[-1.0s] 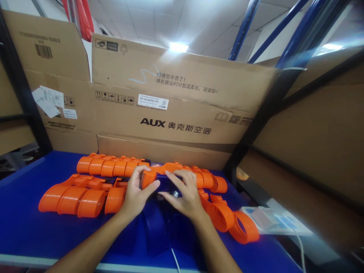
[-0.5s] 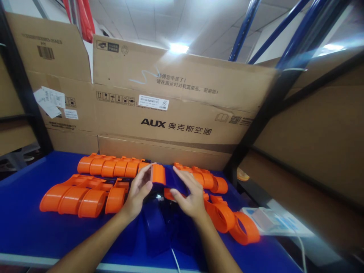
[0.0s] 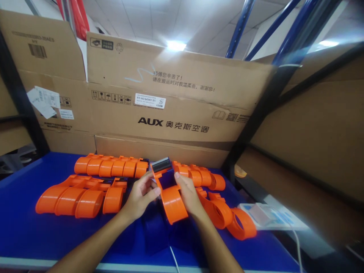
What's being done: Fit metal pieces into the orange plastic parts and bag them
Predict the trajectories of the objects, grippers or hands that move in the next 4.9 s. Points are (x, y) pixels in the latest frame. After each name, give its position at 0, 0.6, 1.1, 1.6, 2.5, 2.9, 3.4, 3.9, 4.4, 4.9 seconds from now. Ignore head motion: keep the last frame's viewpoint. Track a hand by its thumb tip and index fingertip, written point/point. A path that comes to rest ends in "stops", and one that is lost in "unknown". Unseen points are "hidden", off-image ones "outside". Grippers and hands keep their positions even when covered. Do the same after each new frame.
orange tape dispenser: (169, 193) (152, 182) (163, 163) (167, 168) (170, 170) stops
orange tape dispenser: (181, 168) (181, 168) (181, 168) (181, 168) (181, 168) (182, 171) hidden (165, 188) (157, 195) (160, 200)
small metal blade: hidden hidden hidden hidden hidden hidden hidden hidden (168, 195) (168, 175)
left hand: (162, 188)/(161, 174) (147, 170)/(149, 170) (148, 168)/(151, 165) (150, 171)/(152, 169) (152, 173)/(153, 171) (153, 174)/(154, 172) (153, 173)/(155, 168) unknown
right hand: (176, 173)/(174, 186) (172, 203)/(161, 175) (176, 177)/(169, 154) (172, 178)/(166, 161) (183, 179)/(172, 159) (183, 180)/(179, 165) (175, 179)/(169, 155) (169, 181)/(173, 184) (175, 192)/(175, 195) (168, 181)/(174, 182)

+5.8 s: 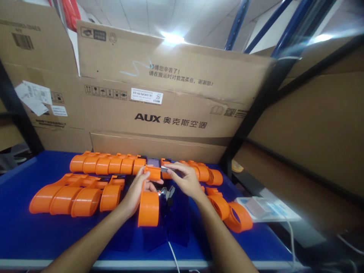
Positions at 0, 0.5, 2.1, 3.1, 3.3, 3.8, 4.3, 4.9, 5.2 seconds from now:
orange tape dispenser: (150, 199) (151, 201) (147, 191) (147, 192) (147, 193) (152, 201) (153, 203) stops
small metal blade: (164, 168) (161, 170) (146, 163) (146, 163) (146, 164) hidden hidden (153, 169) (153, 169)
black roller: hidden hidden (163, 183) (161, 182) (164, 165) (158, 169) (155, 172) stops
left hand: (151, 171)/(153, 169) (154, 172)/(156, 170) (144, 164)/(152, 168) (144, 164)/(152, 168) (146, 165)/(151, 167) (154, 173)/(153, 171) (156, 179)/(155, 172) stops
right hand: (168, 170)/(165, 167) (165, 173)/(162, 166) (162, 185)/(161, 180) (164, 181)/(164, 179) (170, 170)/(169, 167) (166, 173)/(164, 168) (164, 175)/(161, 170) (173, 167)/(171, 170) (181, 174)/(183, 183)

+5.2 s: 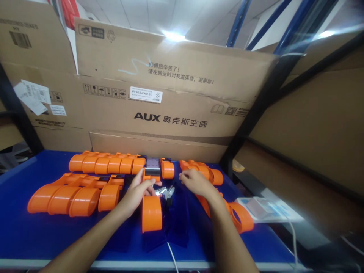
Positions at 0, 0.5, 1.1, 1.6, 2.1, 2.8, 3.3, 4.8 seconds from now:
right hand: (181, 174)/(183, 183) (174, 177)/(177, 189) (174, 176)/(178, 188) (173, 176)/(176, 189) (171, 175)/(172, 187) (169, 178)/(174, 187) (168, 176)/(169, 190) (170, 177)/(176, 191)

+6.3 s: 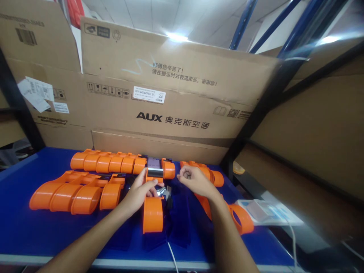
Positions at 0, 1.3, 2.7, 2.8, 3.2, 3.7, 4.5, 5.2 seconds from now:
orange tape dispenser: (153, 205) (152, 203) (153, 203) (153, 203) (146, 215) (149, 211) (144, 195) (145, 196)
small blue plastic side plate: (181, 176) (165, 174) (161, 177) (161, 177) (164, 184) (161, 181) (140, 163) (137, 164)
left hand: (158, 178)/(157, 173) (157, 176)/(155, 172) (157, 176)/(155, 171) (157, 176)/(155, 172) (157, 180)/(155, 165) (160, 182)/(164, 170) (139, 161)/(151, 164) (137, 162)/(151, 167)
right hand: (177, 175)/(182, 179) (166, 176)/(171, 185) (161, 180)/(166, 184) (162, 181)/(166, 184) (166, 177)/(163, 160) (164, 172)/(164, 167) (157, 193)/(158, 199) (162, 179)/(165, 184)

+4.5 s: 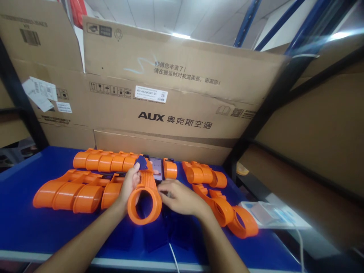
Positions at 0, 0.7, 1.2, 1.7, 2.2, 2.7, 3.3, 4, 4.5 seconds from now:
orange tape dispenser: (145, 195) (146, 196) (151, 195) (162, 188) (165, 187) (165, 184) (162, 168) (160, 168) (156, 170)
small blue plastic side plate: (142, 163) (139, 164) (146, 166) (151, 172) (153, 176) (152, 178) hidden hidden hidden
translucent blue plastic guard: hidden (166, 189) (165, 177) (167, 169) (170, 172) (170, 173) (164, 180) (163, 180) (165, 178)
left hand: (140, 160)/(153, 164) (138, 162)/(152, 167) (144, 165)/(155, 168) (152, 173)/(150, 164) (157, 176)/(152, 162) (155, 179)/(151, 161) (156, 177)/(149, 162) (155, 177)/(146, 167) (153, 176)/(147, 160)
right hand: (158, 193)/(160, 200) (164, 179)/(166, 185) (168, 169)/(168, 167) (169, 175)/(167, 164) (169, 180)/(166, 167) (168, 179)/(167, 162) (163, 186)/(165, 166) (163, 187)/(164, 167) (162, 187)/(168, 162)

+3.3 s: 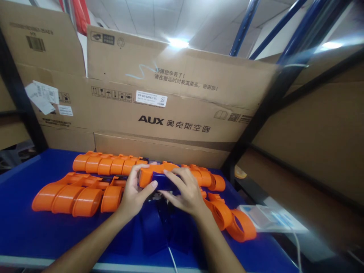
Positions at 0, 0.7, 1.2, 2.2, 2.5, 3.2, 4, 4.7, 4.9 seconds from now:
orange tape dispenser: (162, 171) (160, 171) (156, 173) (152, 186) (155, 184) (183, 170) (181, 176) stops
left hand: (156, 180)/(149, 165) (154, 181)/(146, 170) (153, 179)/(147, 163) (139, 164)/(144, 163) (138, 164)/(143, 164) (146, 169)/(147, 169) (148, 170)/(149, 170) stops
right hand: (163, 189)/(165, 169) (162, 190)/(164, 170) (162, 190)/(167, 165) (162, 197)/(157, 174) (164, 192)/(161, 171) (187, 177)/(186, 159) (192, 188)/(187, 166) (198, 186)/(190, 168) (195, 182)/(191, 169)

